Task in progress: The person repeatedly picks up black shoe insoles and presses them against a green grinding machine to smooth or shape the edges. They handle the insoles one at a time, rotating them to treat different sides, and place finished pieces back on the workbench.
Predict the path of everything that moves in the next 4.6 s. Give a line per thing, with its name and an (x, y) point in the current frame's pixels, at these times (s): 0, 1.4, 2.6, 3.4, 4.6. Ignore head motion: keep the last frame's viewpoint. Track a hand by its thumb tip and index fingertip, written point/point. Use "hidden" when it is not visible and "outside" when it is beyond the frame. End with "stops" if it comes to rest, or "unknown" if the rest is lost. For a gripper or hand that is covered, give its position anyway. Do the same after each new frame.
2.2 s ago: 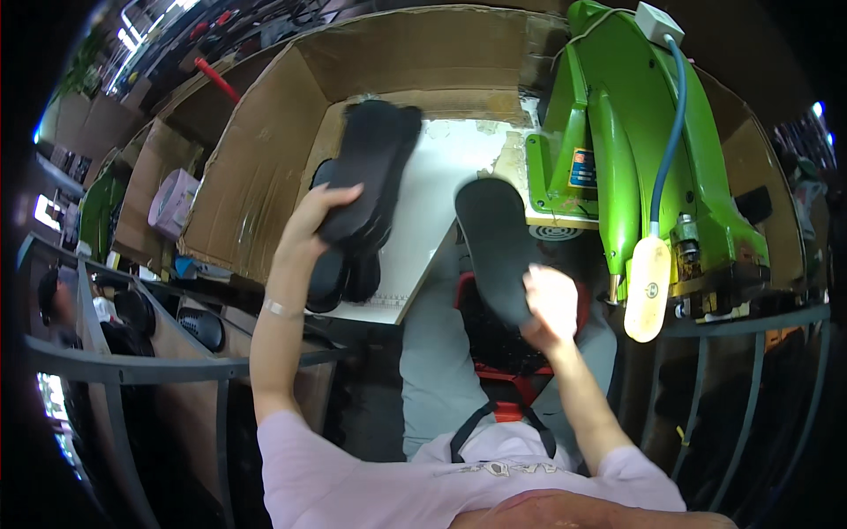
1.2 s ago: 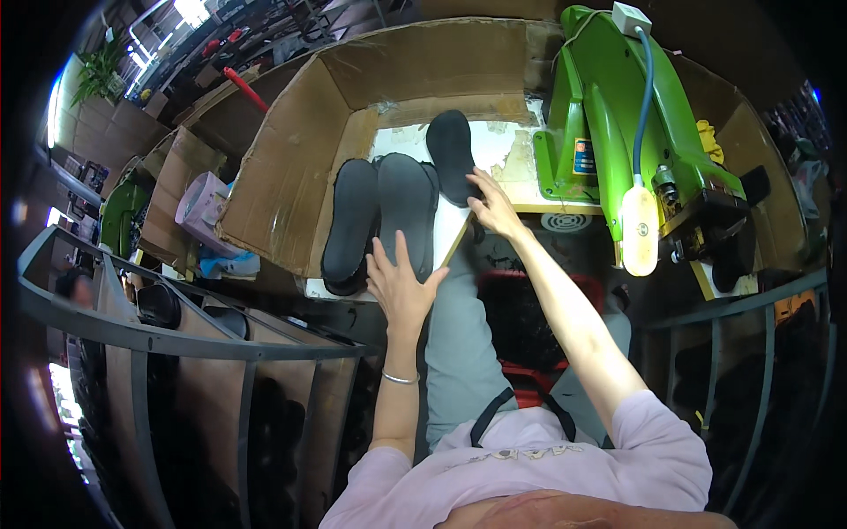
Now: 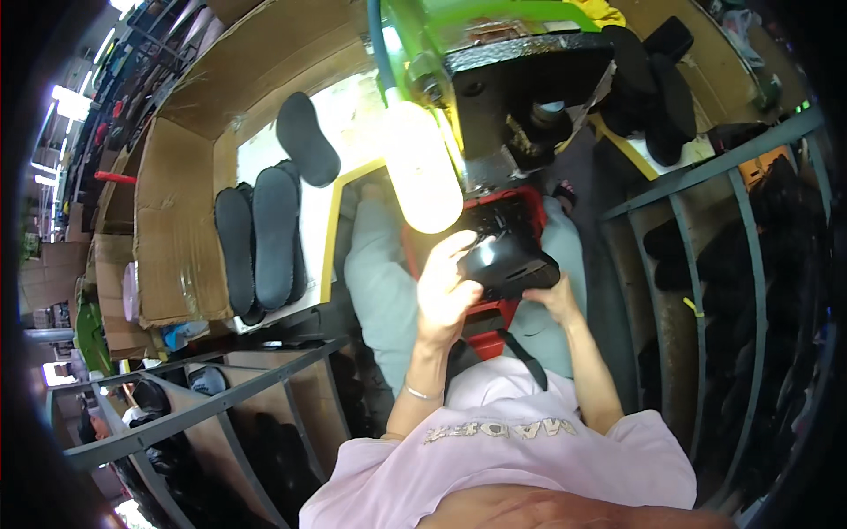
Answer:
black shoe insole: (508, 264) (482, 232) (442, 248) (516, 251) (494, 269)
left hand: (485, 275)/(481, 251) (484, 244)/(478, 231) (366, 250)/(357, 232) (509, 272)/(502, 254) (477, 251)/(467, 252)
right hand: (523, 299)/(522, 272) (489, 213)/(514, 167) (513, 211)/(521, 192) (537, 294)/(531, 274) (475, 340)/(467, 335)

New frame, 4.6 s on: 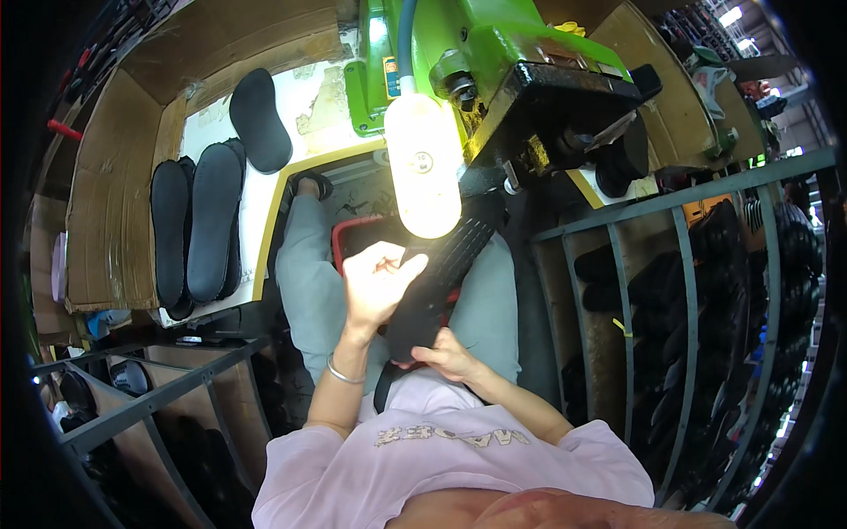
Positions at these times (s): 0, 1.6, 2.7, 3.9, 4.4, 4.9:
black shoe insole: (438, 280) (311, 96) stops
black shoe insole: (213, 221) (205, 211) (464, 268) (462, 255) (484, 227) (394, 255)
left hand: (425, 260)/(413, 261) (207, 292)/(203, 289) (451, 240)/(446, 231) (449, 242)/(441, 228) (425, 236)/(412, 218) (317, 290)/(312, 280)
right hand: (412, 351)/(402, 346) (355, 288)/(355, 251) (464, 334)/(463, 308) (453, 314)/(452, 292) (557, 187)/(555, 174) (446, 226)/(458, 209)

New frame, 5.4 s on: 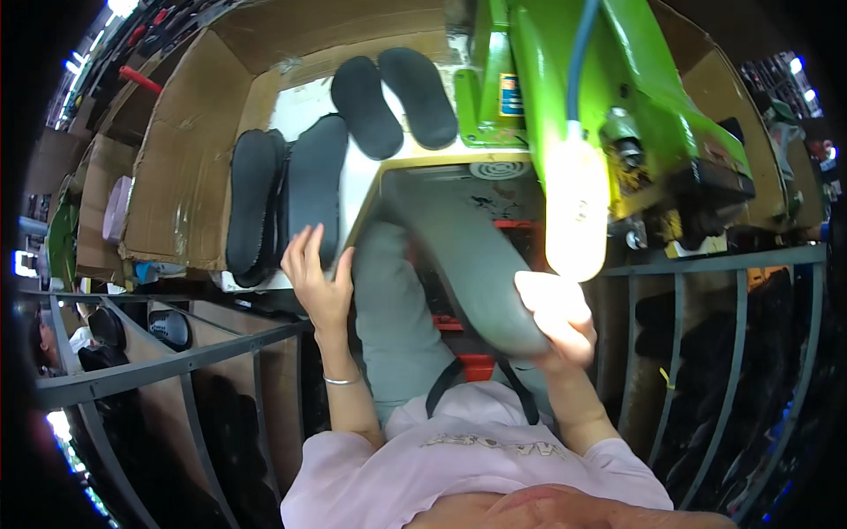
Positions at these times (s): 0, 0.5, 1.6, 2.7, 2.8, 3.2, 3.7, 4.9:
black shoe insole: (470, 264) (416, 88) (447, 93) (447, 93) (447, 93) (447, 93) (447, 93) hidden
black shoe insole: (315, 189) (316, 195) (584, 276) (550, 286) (549, 286) (563, 257) (491, 274) (363, 106)
left hand: (349, 253)/(319, 227) (311, 263)/(308, 251) (551, 271)/(546, 255) (559, 263)/(554, 257) (554, 266)/(547, 260) (501, 270)/(495, 245) (440, 304)/(438, 296) (267, 266)/(253, 251)
right hand: (515, 322)/(537, 315) (463, 148)/(448, 133) (643, 286)/(651, 263) (529, 337)/(532, 307) (552, 342)/(547, 323) (629, 245)/(633, 228) (539, 255)/(552, 235) (418, 238)/(417, 218)

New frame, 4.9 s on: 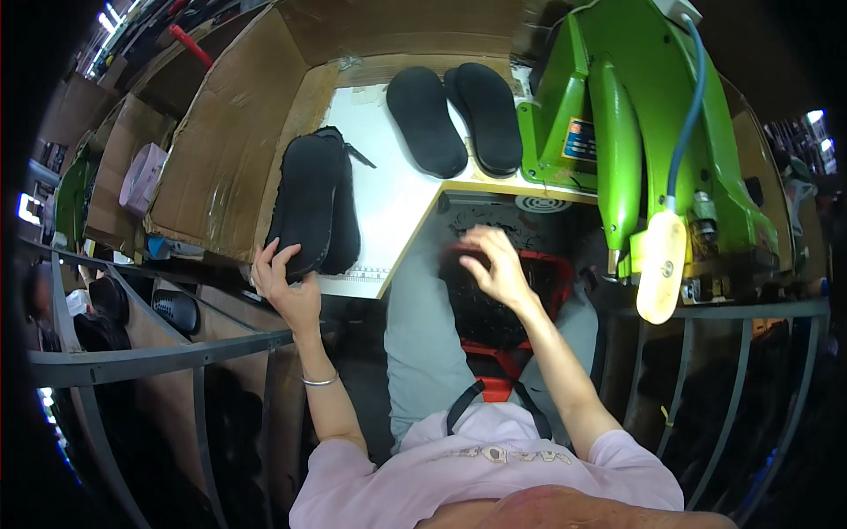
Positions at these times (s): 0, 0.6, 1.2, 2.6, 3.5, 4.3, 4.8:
black shoe insole: (306, 205) (555, 352) (600, 334) (621, 309) (591, 313) (553, 299) (548, 316)
left hand: (307, 265)/(297, 248) (498, 335)/(481, 317) (597, 306)/(595, 298) (577, 313)/(573, 292) (583, 299)/(582, 284) (479, 258)/(478, 234) (476, 348)/(476, 338)
right hand: (465, 261)/(468, 241) (527, 366)/(564, 300) (566, 384)/(569, 363) (657, 338)/(666, 320) (575, 326)/(590, 295) (629, 287)/(636, 273) (573, 300)/(591, 291)

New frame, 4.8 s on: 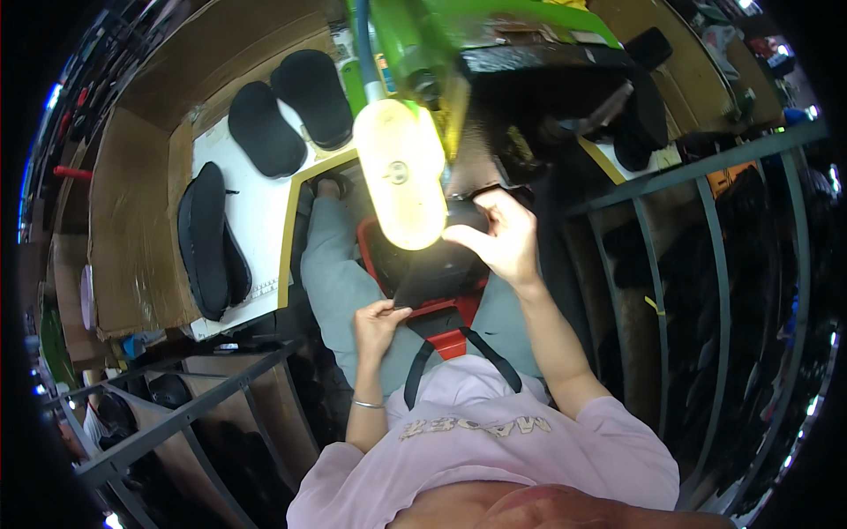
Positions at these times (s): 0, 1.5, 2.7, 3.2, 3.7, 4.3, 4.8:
black shoe insole: (437, 261) (313, 94) stops
black shoe insole: (204, 239) (489, 261) (420, 246) (477, 234) (497, 226) (430, 256) (414, 290)
left hand: (406, 312)/(403, 303) (499, 242)/(489, 238) (338, 238)/(332, 224) (480, 229)/(473, 212) (437, 240)/(417, 221) (378, 292)/(372, 284) (364, 277)/(370, 266)
right hand: (448, 235)/(469, 218) (479, 306)/(476, 287) (496, 215)/(511, 183) (486, 226)/(503, 202) (570, 216)/(570, 199) (458, 226)/(472, 197) (458, 296)/(454, 273)

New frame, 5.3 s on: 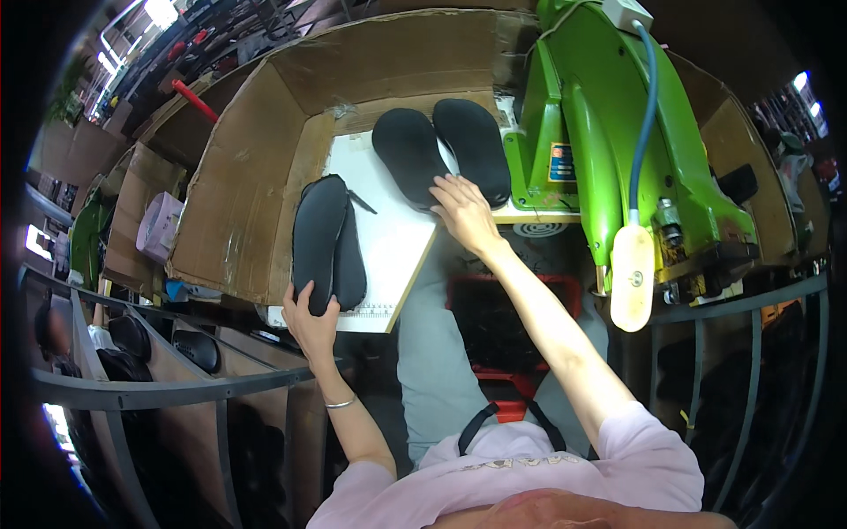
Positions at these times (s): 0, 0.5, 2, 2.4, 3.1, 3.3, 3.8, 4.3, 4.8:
black shoe insole: (412, 156) (443, 165) stops
black shoe insole: (319, 242) (491, 346) (643, 315) (600, 310) (629, 341) (663, 345) (647, 329) (647, 305) (563, 316)
left hand: (329, 301)/(306, 283) (444, 361)/(424, 346) (609, 325)/(601, 315) (543, 324)/(522, 296) (546, 319)/(551, 324) (409, 315)/(406, 326) (594, 337)/(589, 324) (595, 314)/(589, 312) (480, 298)/(479, 285)
right hand: (437, 211)/(434, 194) (505, 357)/(507, 328) (691, 319)/(694, 304) (661, 294)/(666, 277) (690, 318)/(691, 306) (710, 355)/(709, 346) (701, 328)/(705, 316) (701, 284)/(705, 274) (640, 291)/(649, 274)

